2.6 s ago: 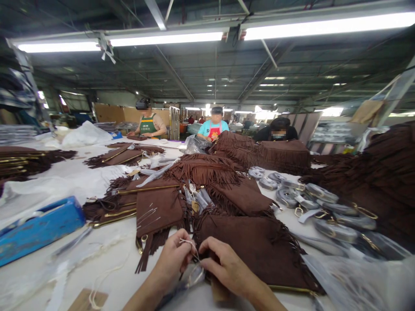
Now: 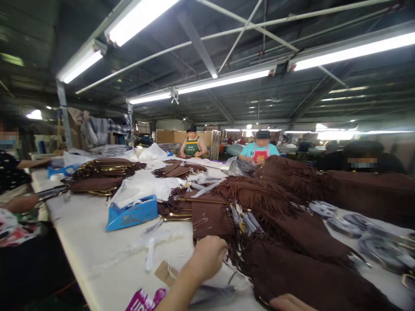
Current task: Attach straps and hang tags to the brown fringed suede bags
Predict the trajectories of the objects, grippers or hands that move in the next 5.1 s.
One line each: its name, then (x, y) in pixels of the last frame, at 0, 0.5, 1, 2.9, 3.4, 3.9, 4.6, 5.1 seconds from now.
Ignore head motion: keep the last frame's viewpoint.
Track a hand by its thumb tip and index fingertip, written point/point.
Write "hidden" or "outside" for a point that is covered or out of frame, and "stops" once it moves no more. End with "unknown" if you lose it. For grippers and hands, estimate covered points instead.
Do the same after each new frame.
brown fringed suede bag: hidden (295, 267) (295, 267) (295, 267) (311, 282) (311, 277) (300, 283) (303, 289)
bunch of clear plastic tag fasteners: (143, 246) (145, 241) (161, 243) hidden hidden hidden hidden hidden
left hand: (224, 252)/(230, 258) (169, 235)/(173, 237) (172, 233)/(174, 236) unknown

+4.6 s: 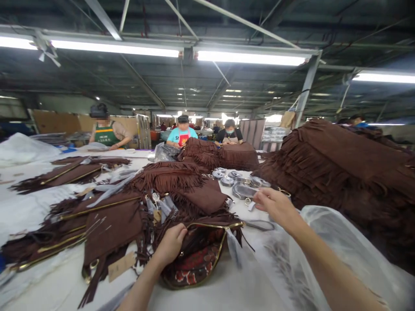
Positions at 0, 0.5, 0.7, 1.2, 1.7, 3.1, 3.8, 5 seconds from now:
brown fringed suede bag: (195, 246) (198, 249) (193, 244) (199, 249) (203, 247) (201, 251) (201, 247) (208, 249)
coiled strap in plastic wrap: (245, 191) (215, 309) outside outside outside outside outside hidden
left hand: (186, 228)/(185, 238) (188, 228)/(183, 239) (188, 229)/(183, 239) (183, 238)/(189, 235) (178, 268)/(181, 264) (172, 267)/(184, 266) (177, 260)/(182, 266) unknown
right hand: (260, 195)/(255, 205) outside (187, 265)/(189, 276) (188, 256)/(190, 265) (191, 256)/(191, 265) (211, 269)/(208, 277) (206, 263)/(200, 267) (197, 264)/(199, 261)

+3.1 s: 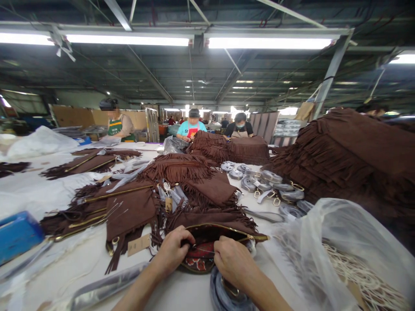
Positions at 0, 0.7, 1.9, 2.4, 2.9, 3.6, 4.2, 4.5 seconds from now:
brown fringed suede bag: (211, 235) (210, 232) (219, 233) (218, 228) (220, 228) (224, 230) stops
coiled strap in plastic wrap: (230, 292) (230, 292) hidden (208, 287) (183, 278) hidden hidden hidden
right hand: (220, 252)/(217, 259) (216, 246)/(210, 250) (208, 246)/(209, 244) (208, 248)/(208, 247) (206, 242)/(206, 244) (198, 248)/(197, 250) (198, 253)/(202, 247) (198, 255)/(202, 250)

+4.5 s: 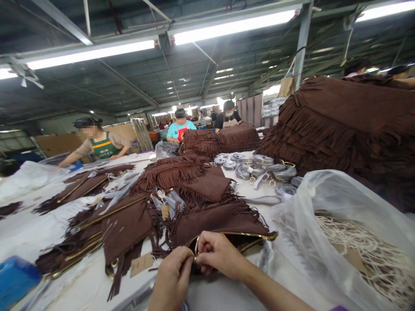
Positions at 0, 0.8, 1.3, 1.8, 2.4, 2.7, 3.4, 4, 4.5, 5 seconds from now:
brown fringed suede bag: (219, 227) (218, 227) (219, 227) (219, 226) (218, 228) (217, 229) (218, 229) (219, 234) (211, 235) (213, 237)
coiled strap in plastic wrap: hidden (184, 306) (184, 306) (184, 306) (184, 306) (184, 306) outside outside (195, 300) (219, 284)
left hand: (191, 256)/(194, 269) (191, 248)/(191, 262) (199, 259)/(202, 269) (196, 257)/(197, 266) (190, 248)/(189, 261) (189, 249)/(188, 261) (192, 250)/(190, 263) (180, 247)/(183, 248) (181, 253)/(187, 260) (180, 254)/(187, 260)
right hand: (197, 261)/(200, 254) (207, 258)/(203, 254) (200, 251)/(200, 251) (201, 239)/(198, 243) (197, 247)/(199, 254) (196, 251)/(197, 259) (197, 250)/(198, 263) (181, 299)/(188, 306) unknown

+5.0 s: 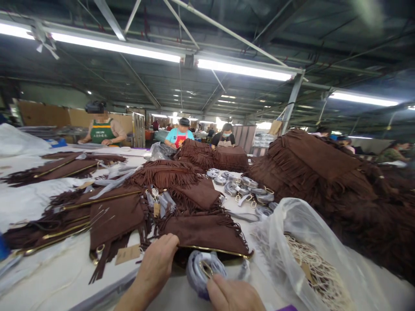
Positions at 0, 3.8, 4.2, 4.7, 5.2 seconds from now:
brown fringed suede bag: (202, 236) (196, 195) stops
brown fringed suede bag: (117, 218) (119, 219) (124, 218) (155, 229) (198, 236)
brown fringed suede bag: hidden hidden hidden (105, 209) (118, 204)
left hand: (172, 246)/(176, 253) (60, 254)/(71, 251) (53, 249)/(60, 253) (93, 244)/(105, 221) (96, 235)/(115, 217)
right hand: (216, 283)/(211, 289) (140, 241)/(134, 242) (141, 218)/(134, 225) (189, 234)/(178, 239) (235, 245)/(230, 251)

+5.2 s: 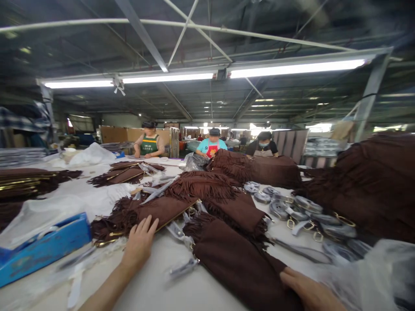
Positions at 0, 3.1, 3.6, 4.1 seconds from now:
kraft paper hang tag with string: hidden outside (315, 292) outside
brown fringed suede bag: (162, 211) (177, 207) stops
right hand: (296, 292)/(288, 298) outside outside/(322, 301) outside/(280, 306)

